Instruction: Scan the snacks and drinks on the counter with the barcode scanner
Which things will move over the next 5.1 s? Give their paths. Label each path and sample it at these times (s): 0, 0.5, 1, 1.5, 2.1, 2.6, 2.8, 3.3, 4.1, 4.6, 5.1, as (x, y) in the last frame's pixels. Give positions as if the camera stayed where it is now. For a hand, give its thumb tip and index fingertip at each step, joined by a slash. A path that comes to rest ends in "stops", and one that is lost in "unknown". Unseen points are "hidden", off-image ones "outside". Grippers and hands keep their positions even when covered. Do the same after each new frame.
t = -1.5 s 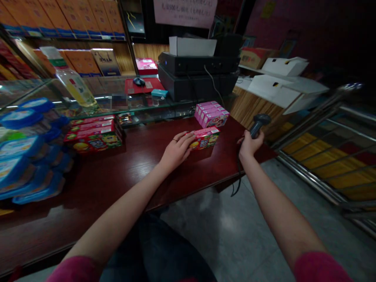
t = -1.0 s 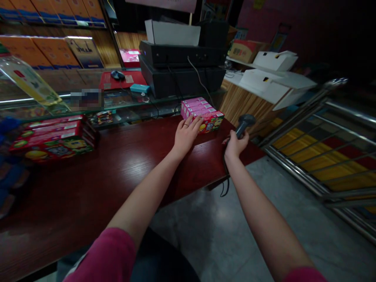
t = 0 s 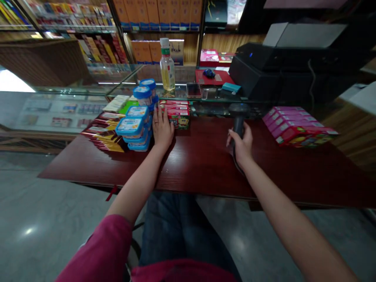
black handheld barcode scanner: (239, 122) (231, 127) (223, 133) (234, 131) outside outside outside (294, 146) (226, 141) stops
red snack box: (176, 121) (195, 121) (194, 122) (194, 122) (261, 147) (317, 146) stops
red snack box: (175, 109) (175, 109) (175, 109) (175, 109) (175, 109) (175, 109) (175, 109) (175, 109) (184, 116) (193, 122) (193, 123)
left hand: (173, 122)/(167, 108) (186, 127)/(188, 115) (186, 126)/(190, 115) (184, 127)/(188, 116) (236, 149)/(250, 140) (289, 146)/(309, 137) (291, 146)/(310, 136) (203, 126)/(207, 110) (175, 123)/(178, 112) (185, 127)/(187, 116) (185, 127)/(187, 116)
right hand: (228, 130)/(237, 121) (224, 138)/(228, 133) (218, 143)/(222, 140) (228, 139)/(231, 139) (343, 156)/(359, 151) (352, 165)/(375, 165) (351, 161)/(364, 162) (275, 157)/(280, 154) (221, 154)/(223, 152) stops

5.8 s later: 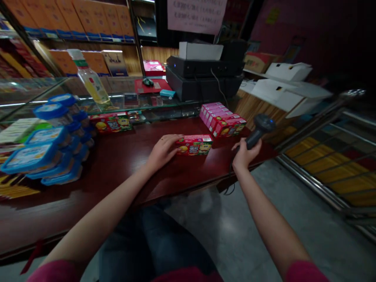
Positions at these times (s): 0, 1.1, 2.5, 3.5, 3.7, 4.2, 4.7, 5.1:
black handheld barcode scanner: (258, 133) (252, 135) (159, 124) (157, 125) (183, 125) (300, 150) (282, 149) (196, 137)
red snack box: (193, 146) (236, 132) stops
red snack box: (112, 123) (112, 123) (124, 127) (125, 125) (142, 133) (232, 152) (245, 138) (239, 139)
left hand: (180, 149)/(184, 139) (183, 135)/(182, 120) (122, 137)/(128, 128) (116, 135)/(118, 124) (130, 135)/(130, 128) (214, 157)/(222, 150) (233, 145)/(238, 136) (157, 141)/(161, 126)
right hand: (242, 137)/(252, 136) (232, 142)/(248, 137) (156, 130)/(162, 131) (153, 135)/(159, 133) (176, 137)/(183, 132) (273, 152)/(284, 155) (261, 154)/(269, 156) (191, 149)/(195, 148)

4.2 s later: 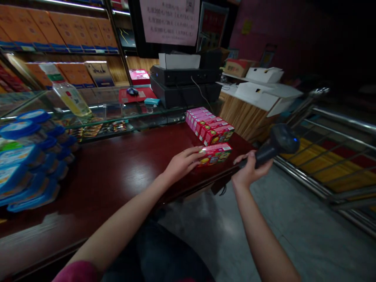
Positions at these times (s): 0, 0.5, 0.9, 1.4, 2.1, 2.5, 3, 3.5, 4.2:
black handheld barcode scanner: (272, 148) (257, 149) (178, 144) (123, 159) (141, 144) (138, 143) (134, 145) (137, 143) (199, 132)
red snack box: (214, 155) (227, 140) (222, 142) stops
small tub with blue lid: (9, 180) (9, 180) (9, 180) (6, 183) (114, 136) (109, 135) (111, 137) (111, 137) (171, 147)
left hand: (198, 161)/(205, 154) (217, 148)/(221, 138) (141, 151)/(143, 136) (20, 190)/outside (104, 138)/(103, 138) (99, 138)/(104, 136) (101, 139)/(105, 136) (102, 137)/(107, 137) (166, 154)/(171, 144)
right hand: (250, 151)/(260, 154) (240, 155)/(248, 156) (173, 156)/(178, 155) (121, 169)/(131, 167) (139, 149)/(146, 151) (138, 152)/(143, 155) (132, 158)/(138, 158) (135, 156)/(141, 156) (192, 141)/(198, 137)

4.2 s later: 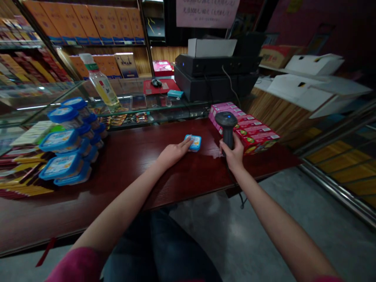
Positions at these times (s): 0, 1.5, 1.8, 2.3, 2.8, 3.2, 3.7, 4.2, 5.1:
black handheld barcode scanner: (227, 130) (156, 147) (141, 153) (156, 140) (149, 143) (148, 144) (161, 137) (216, 131) (225, 127)
small tub with blue lid: (193, 143) (205, 117) stops
small tub with blue lid: (60, 167) (60, 167) (60, 173) (117, 139) (130, 137) (130, 136) (130, 134) (179, 144) (210, 109)
left hand: (186, 150)/(193, 140) (87, 171)/(60, 153) (73, 176)/(75, 163) (102, 143)/(113, 137) (115, 131)/(127, 130) (116, 131)/(128, 128) (120, 134)/(124, 133) (178, 150)/(183, 139) (210, 113)/(213, 110)
right hand: (219, 140)/(225, 136) (154, 157)/(161, 155) (138, 163)/(147, 160) (155, 148)/(161, 147) (147, 154)/(156, 155) (146, 156)/(152, 154) (157, 147)/(166, 148) (210, 138)/(214, 135) (216, 133)/(221, 132)

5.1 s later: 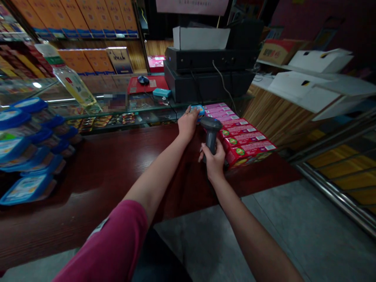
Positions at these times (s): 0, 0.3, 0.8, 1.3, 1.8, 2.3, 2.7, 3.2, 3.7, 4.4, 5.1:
black handheld barcode scanner: (211, 135) (210, 135) (147, 156) (114, 157) (137, 136) (116, 145) (120, 144) (170, 131) (210, 127) (209, 129) (89, 172)
small tub with blue lid: (28, 190) (28, 190) (39, 190) (50, 190) (105, 130) (110, 130) (111, 131) (131, 141) (165, 125) (197, 104) (196, 104)
left hand: (198, 116)/(202, 112) (182, 130)/(189, 112) (59, 186)/(23, 166) (62, 198)/(57, 182) (93, 133)/(102, 131) (100, 129)/(108, 130) (100, 128)/(108, 128) (128, 148)/(130, 139) (161, 132)/(166, 122) (191, 117)/(195, 99) (19, 168)/outside
right hand: (200, 143)/(207, 141) (198, 143)/(206, 143) (143, 169)/(154, 165) (112, 169)/(121, 164) (134, 146)/(138, 145) (112, 156)/(121, 157) (115, 154)/(123, 153) (163, 139)/(171, 138) (199, 132)/(205, 134) (199, 133)/(206, 132) (77, 188)/(100, 180)

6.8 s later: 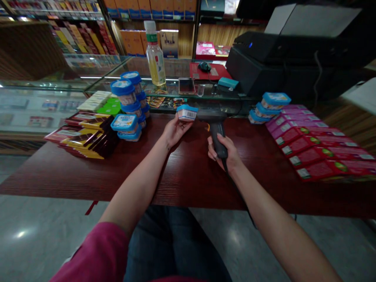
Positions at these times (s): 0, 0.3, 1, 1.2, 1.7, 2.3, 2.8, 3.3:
black handheld barcode scanner: (216, 127) (218, 128) (304, 136) (314, 137) (314, 135) (286, 138) (186, 137) (173, 137)
small tub with blue lid: (187, 114) (188, 114) (242, 135) (264, 136) (270, 126) (267, 130) stops
small tub with blue lid: (125, 124) (125, 124) (125, 124) (125, 124) (125, 124) (125, 124) (127, 125) (137, 121)
left hand: (177, 115)/(185, 113) (179, 115)/(187, 112) (239, 141)/(242, 132) (251, 143)/(262, 136) (266, 133)/(272, 132) (222, 136)/(234, 125) (136, 133)/(128, 123) (124, 124)/(127, 119)
right hand: (217, 134)/(213, 142) (216, 135)/(215, 138) (288, 142)/(295, 142) (298, 141)/(304, 142) (298, 139)/(304, 139) (271, 151)/(272, 142) (182, 152)/(182, 143) (173, 151)/(171, 146)

